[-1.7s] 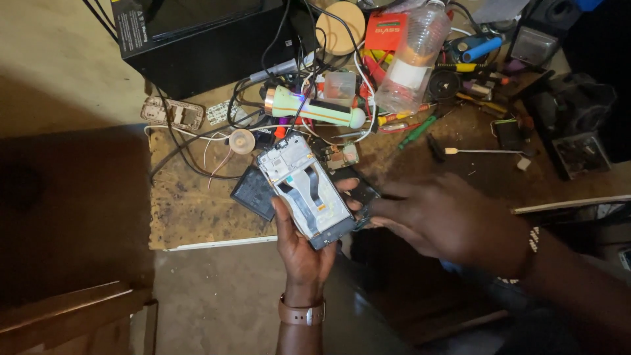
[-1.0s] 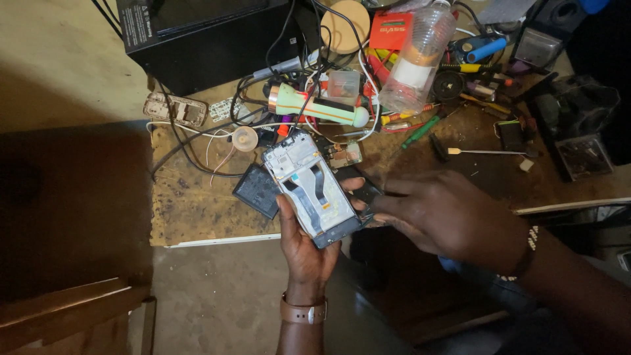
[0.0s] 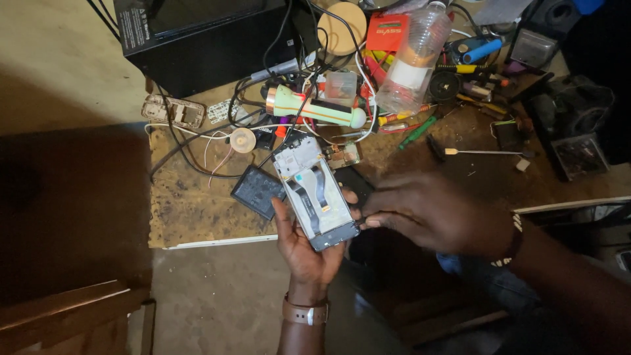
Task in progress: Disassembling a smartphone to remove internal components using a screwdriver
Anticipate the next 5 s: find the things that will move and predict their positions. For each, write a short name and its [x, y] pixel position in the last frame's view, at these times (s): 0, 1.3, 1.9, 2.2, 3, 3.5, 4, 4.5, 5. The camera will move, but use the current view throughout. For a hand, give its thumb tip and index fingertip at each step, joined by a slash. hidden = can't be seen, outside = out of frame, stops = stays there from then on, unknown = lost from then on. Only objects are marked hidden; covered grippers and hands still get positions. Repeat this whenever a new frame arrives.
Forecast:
opened smartphone with ribbon cables: [315, 192] [307, 191] [312, 193] [310, 192] [316, 192] [314, 190] [300, 189] [308, 190] [311, 190]
small black plastic speaker cover: [334, 237] [333, 231] [330, 238] [329, 236] [339, 235] [340, 223] [388, 161] [388, 146] [403, 149]
left hand: [274, 202]/[328, 177] [275, 202]/[318, 166] [279, 200]/[325, 182] [274, 202]/[319, 179] [274, 203]/[329, 169] [273, 204]/[316, 167] [265, 207]/[314, 172] [267, 208]/[320, 173] [272, 209]/[321, 171]
right hand: [371, 224]/[365, 226] [386, 225]/[356, 207] [368, 217]/[359, 227] [368, 215]/[356, 218] [359, 242]/[352, 221] [359, 228]/[350, 212] [366, 175]/[369, 155] [381, 165]/[377, 137] [410, 151]/[405, 133]

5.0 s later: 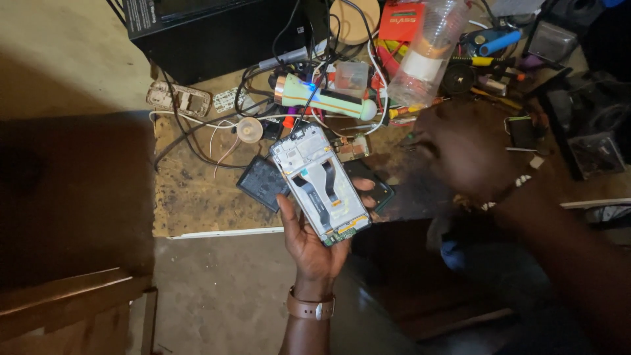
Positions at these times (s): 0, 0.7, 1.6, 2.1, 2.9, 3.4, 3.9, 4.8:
opened smartphone with ribbon cables: [320, 183] [330, 184] [325, 185] [332, 184] [336, 184] [344, 185] [330, 183] [328, 183]
left hand: [280, 201]/[331, 164] [294, 195]/[348, 166] [289, 197]/[327, 160] [298, 196]/[339, 164] [309, 196]/[346, 168] [317, 196]/[352, 164] [300, 195]/[338, 165] [291, 196]/[354, 165]
right hand: [422, 146]/[418, 127] [342, 233]/[355, 232] [355, 218]/[355, 210] [348, 233]/[355, 227] [358, 238]/[355, 230] [360, 238]/[366, 238] [361, 228]/[357, 219] [359, 237]/[361, 232]

